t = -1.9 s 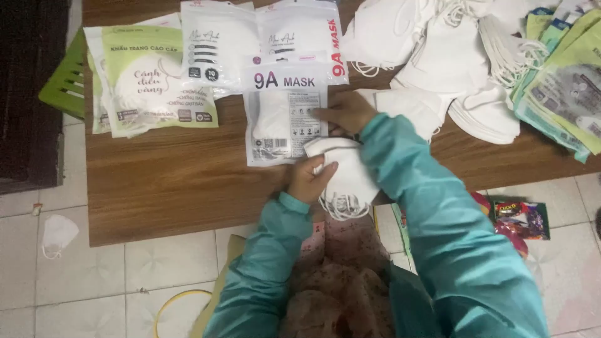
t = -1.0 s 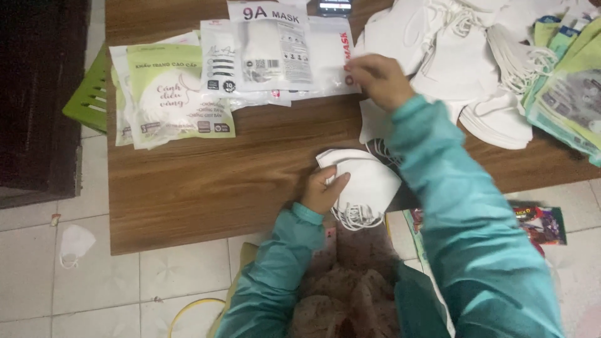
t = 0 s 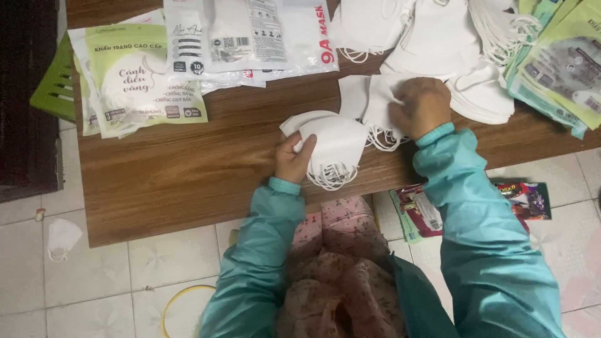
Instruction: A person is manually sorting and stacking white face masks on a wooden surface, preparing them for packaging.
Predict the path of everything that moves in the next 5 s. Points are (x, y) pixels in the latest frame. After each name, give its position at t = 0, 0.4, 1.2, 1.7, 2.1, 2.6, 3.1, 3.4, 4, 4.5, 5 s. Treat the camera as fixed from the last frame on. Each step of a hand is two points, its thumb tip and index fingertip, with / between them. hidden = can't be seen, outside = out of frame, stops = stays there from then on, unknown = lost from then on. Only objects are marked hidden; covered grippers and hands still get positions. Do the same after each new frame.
white folded mask: (396, 105) (370, 119) (328, 151) (333, 147) (333, 147) (332, 146) hidden hidden hidden hidden hidden
white folded mask: hidden hidden hidden hidden hidden hidden (390, 104) (391, 103) (359, 144) (334, 152) hidden
left hand: (313, 136)/(315, 131) (309, 135)/(309, 130) (306, 136)/(311, 135) (305, 138)/(313, 137) (305, 133)/(315, 140) (314, 139)/(316, 139) (314, 139)/(316, 136) (313, 137)/(314, 134) (308, 137)/(312, 131) (322, 146)/(318, 127) (319, 145)/(321, 134)
right hand: (389, 106)/(396, 96) (367, 135)/(371, 109) (333, 138)/(331, 136) (336, 142)/(337, 135) (339, 140)/(338, 128) (341, 131)/(339, 118) (388, 111)/(405, 79) (394, 108)/(405, 95) (362, 145)/(365, 125) (335, 155)/(338, 137) (373, 104)/(393, 77)

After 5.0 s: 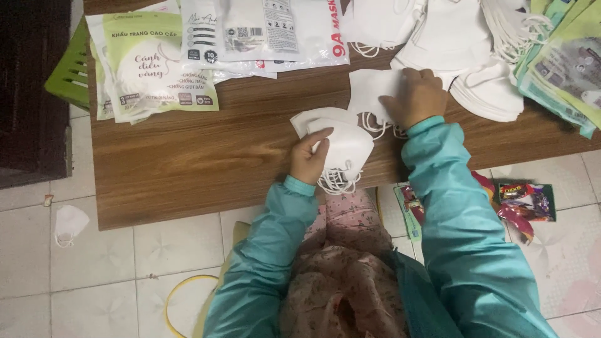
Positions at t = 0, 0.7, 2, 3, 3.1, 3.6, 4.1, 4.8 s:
stack of white masks: (338, 146) (339, 147) (310, 158) (330, 149) stops
white folded mask: (378, 93) (354, 142) hidden hidden hidden hidden hidden hidden
left hand: (329, 140)/(331, 129) (320, 134)/(325, 135) (284, 140)/(289, 145) (307, 135)/(312, 132) (306, 134)/(316, 135) (310, 135)/(319, 141) stops
right hand: (385, 99)/(407, 73) (370, 132)/(372, 126) (403, 101)/(421, 76) (365, 125)/(373, 121) (365, 125)/(372, 123) (348, 136)/(356, 128) (404, 102)/(437, 66) (400, 103)/(433, 68)

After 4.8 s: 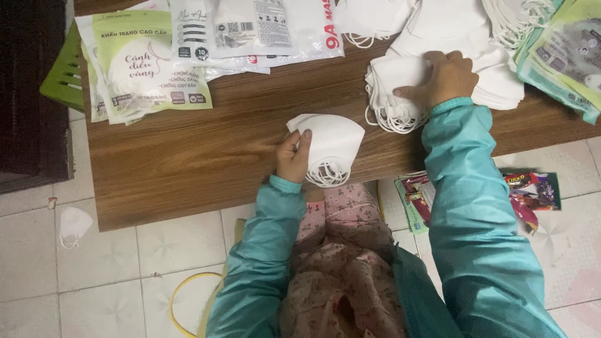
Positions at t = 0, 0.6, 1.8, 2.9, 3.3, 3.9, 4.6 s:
white folded mask: (402, 83) (402, 84) (332, 144) hidden hidden hidden hidden
white folded mask: hidden hidden hidden (389, 86) (339, 143) (333, 144) hidden
right hand: (396, 95)/(429, 57) (421, 77)/(429, 70) (349, 125)/(350, 116) (413, 79)/(418, 72) (350, 128)/(351, 122) (341, 131)/(343, 120) (403, 91)/(424, 61)

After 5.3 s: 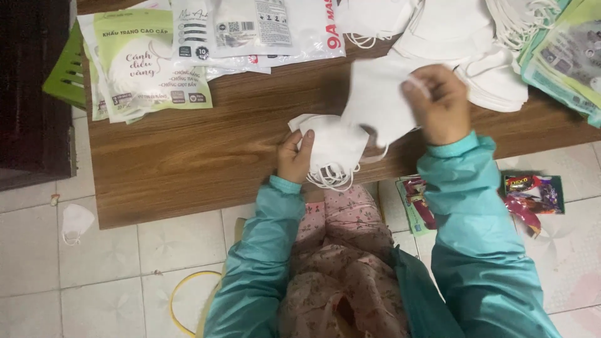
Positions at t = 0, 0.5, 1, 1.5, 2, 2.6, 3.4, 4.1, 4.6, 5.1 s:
stack of white masks: (331, 147) (331, 148) (334, 148) (335, 148) (335, 148) (329, 150) (334, 148) (336, 148) (336, 147) (323, 137)
white folded mask: (382, 100) (336, 143) hidden hidden hidden hidden hidden hidden hidden hidden
white folded mask: hidden hidden hidden (398, 85) (398, 89) (355, 135) (336, 144) hidden hidden hidden
white folded mask: hidden hidden hidden hidden hidden hidden hidden (401, 83) (399, 86) (371, 117)
left hand: (312, 135)/(313, 132) (304, 132)/(315, 131) (315, 133)/(319, 131) (315, 137)/(316, 128) (316, 137)/(316, 129) (315, 134)/(318, 127) (318, 134)/(320, 131) (318, 138)/(318, 128) (318, 138)/(318, 128) (327, 116)/(326, 111)
right hand: (406, 86)/(412, 79) (347, 128)/(351, 121) (358, 113)/(362, 101) (398, 91)/(416, 55) (411, 77)/(411, 70) (366, 117)/(365, 106) (353, 120)/(351, 112) (407, 91)/(424, 63) (408, 91)/(420, 72) (380, 111)/(389, 100)

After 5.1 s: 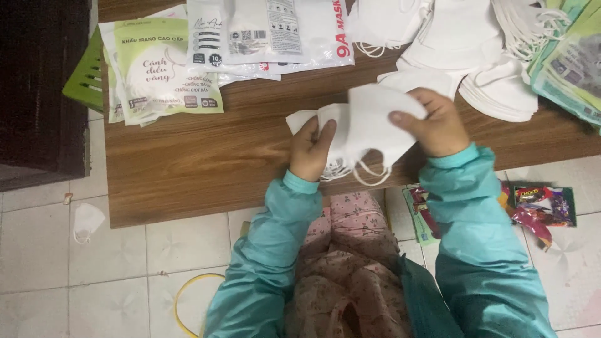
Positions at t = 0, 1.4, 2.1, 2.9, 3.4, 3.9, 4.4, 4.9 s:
stack of white masks: (331, 141) (302, 154) (342, 130) (343, 133) (337, 136) (344, 135) stops
white folded mask: hidden hidden (409, 86) (409, 86) (363, 114) (348, 130) hidden hidden
left hand: (335, 121)/(334, 115) (264, 145)/(272, 128) (335, 122)/(335, 112) (334, 126)/(336, 117) (315, 113)/(333, 114) (331, 124)/(332, 121) (332, 128)/(330, 124) (323, 120)/(332, 123)
right hand: (389, 117)/(397, 106) (325, 142)/(336, 121) (428, 90)/(445, 65) (430, 87)/(438, 72) (378, 107)/(388, 98) (413, 83)/(424, 62) (412, 94)/(437, 56) (426, 76)/(430, 65)

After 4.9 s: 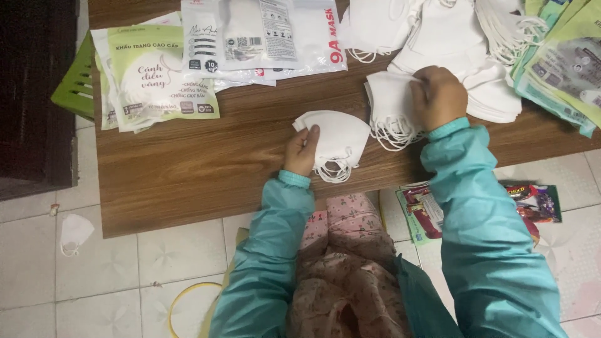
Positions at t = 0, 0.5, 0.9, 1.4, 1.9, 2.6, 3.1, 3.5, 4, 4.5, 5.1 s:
white folded mask: (394, 97) (347, 132) (339, 138) (339, 141) hidden hidden hidden hidden hidden hidden hidden
white folded mask: hidden hidden hidden hidden (393, 101) (393, 101) (393, 101) (396, 96) (346, 137) (340, 141) hidden
right hand: (412, 85)/(416, 75) (363, 114)/(364, 108) (353, 122)/(353, 117) (350, 126)/(353, 113) (399, 104)/(418, 72) (401, 105)/(418, 82) (401, 102)/(414, 76) (414, 83)/(414, 75) (357, 123)/(359, 118) (346, 131)/(349, 124) (397, 108)/(412, 76)

